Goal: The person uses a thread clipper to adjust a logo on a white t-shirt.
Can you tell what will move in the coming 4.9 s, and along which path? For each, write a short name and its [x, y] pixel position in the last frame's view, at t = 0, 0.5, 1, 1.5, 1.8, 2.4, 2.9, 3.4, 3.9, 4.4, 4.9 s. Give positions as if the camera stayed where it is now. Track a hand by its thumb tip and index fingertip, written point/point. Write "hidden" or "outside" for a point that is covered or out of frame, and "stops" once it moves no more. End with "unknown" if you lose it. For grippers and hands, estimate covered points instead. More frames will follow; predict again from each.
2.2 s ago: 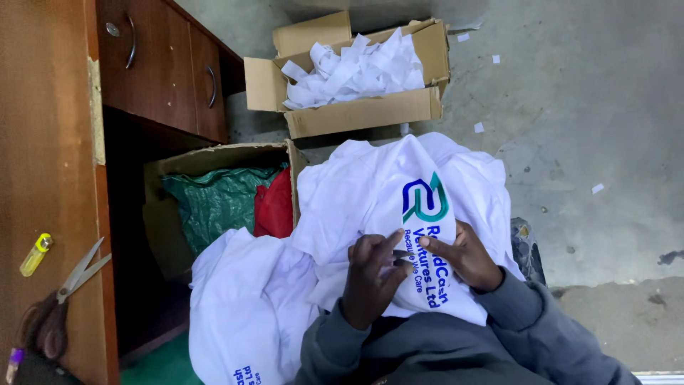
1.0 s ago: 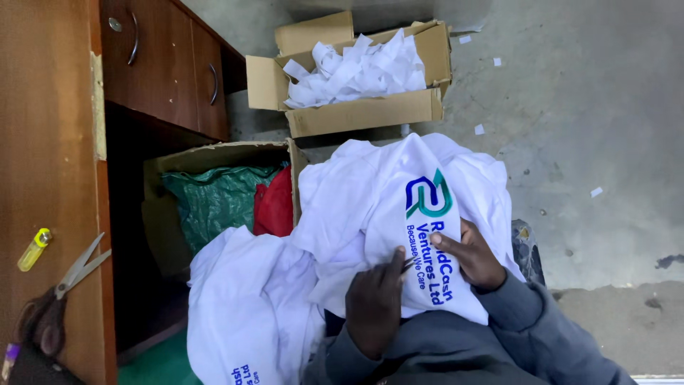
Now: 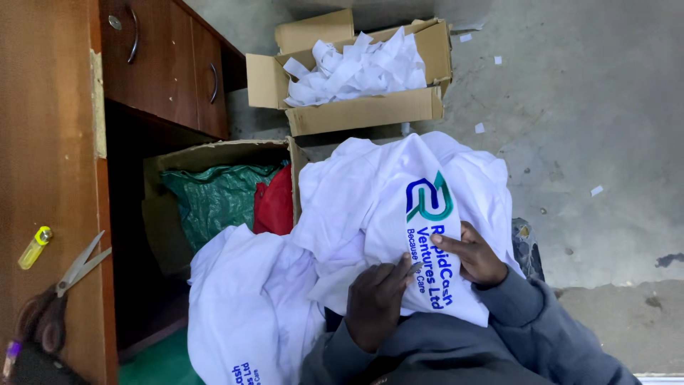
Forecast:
small thread clipper: [408, 272] [405, 271] [404, 272] [404, 272] [406, 288] [410, 289] [411, 288] [413, 285] [410, 280] [410, 288] [421, 293]
left hand: [410, 281]/[408, 255] [405, 280]/[403, 254] [405, 279]/[401, 255] [406, 283]/[402, 256] [407, 296]/[406, 269] [411, 296]/[411, 268] [409, 296]/[408, 268] [412, 293]/[411, 269] [409, 290]/[405, 264] [409, 296]/[406, 269] [421, 299]/[419, 274]
right hand: [434, 237]/[415, 222] [438, 255]/[432, 230] [435, 238]/[415, 221] [439, 255]/[432, 229] [440, 232]/[418, 221] [441, 231]/[421, 217] [440, 230]/[420, 219] [440, 231]/[419, 220] [439, 233]/[419, 219] [444, 273]/[420, 240] [438, 281]/[426, 266]

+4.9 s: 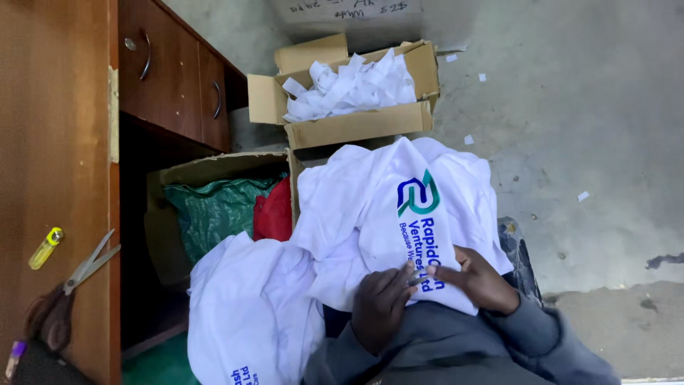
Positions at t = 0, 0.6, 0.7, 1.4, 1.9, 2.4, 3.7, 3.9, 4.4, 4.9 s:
small thread clipper: [413, 281] [410, 270] [412, 270] [417, 267] [414, 264] [425, 280] [426, 272] [424, 268] [428, 270] [419, 284]
white t-shirt with logo: [411, 216] [417, 206] [418, 206] [415, 207] [416, 207] [413, 207] stops
left hand: [413, 287]/[411, 263] [409, 275]/[410, 256] [411, 276]/[411, 257] [414, 274]/[417, 259] [412, 269]/[414, 254] [419, 287]/[423, 272] [424, 274]/[432, 264] [422, 271]/[425, 269] [428, 274]/[432, 263] [424, 293]/[418, 269]
right hand: [428, 269]/[417, 258] [439, 252]/[427, 235] [439, 252]/[426, 235] [437, 250]/[425, 236] [437, 253]/[424, 238] [436, 269]/[424, 255] [438, 252]/[428, 244] [435, 253]/[427, 251] [437, 255]/[432, 254] [440, 253]/[429, 246]

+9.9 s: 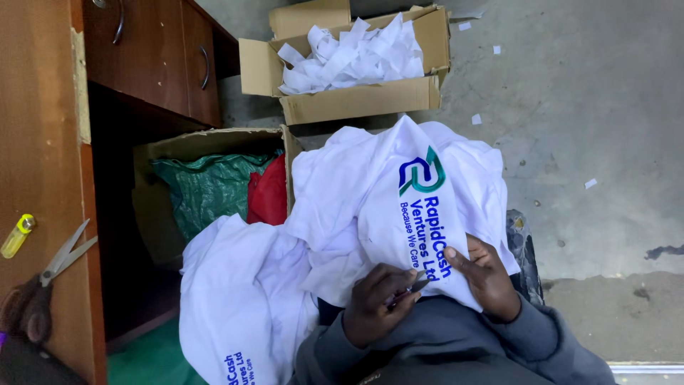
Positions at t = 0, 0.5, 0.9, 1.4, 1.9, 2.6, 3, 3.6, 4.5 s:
small thread clipper: [413, 289] [405, 287] [406, 285] [422, 277] [415, 258] [415, 235] [417, 233] [414, 231] [404, 238]
left hand: [418, 294]/[414, 276] [412, 291]/[409, 277] [414, 289]/[412, 274] [428, 282]/[427, 260] [424, 259]/[421, 239] [423, 235]/[423, 219] [426, 236]/[425, 223] [421, 233]/[422, 221] [413, 242]/[410, 224]
right hand: [446, 250]/[429, 233] [445, 252]/[428, 232] [445, 253]/[426, 236] [445, 243]/[451, 235] [451, 242]/[440, 232] [438, 215]/[456, 224] [441, 215]/[453, 224] [437, 213]/[450, 223] [455, 217]/[446, 214]

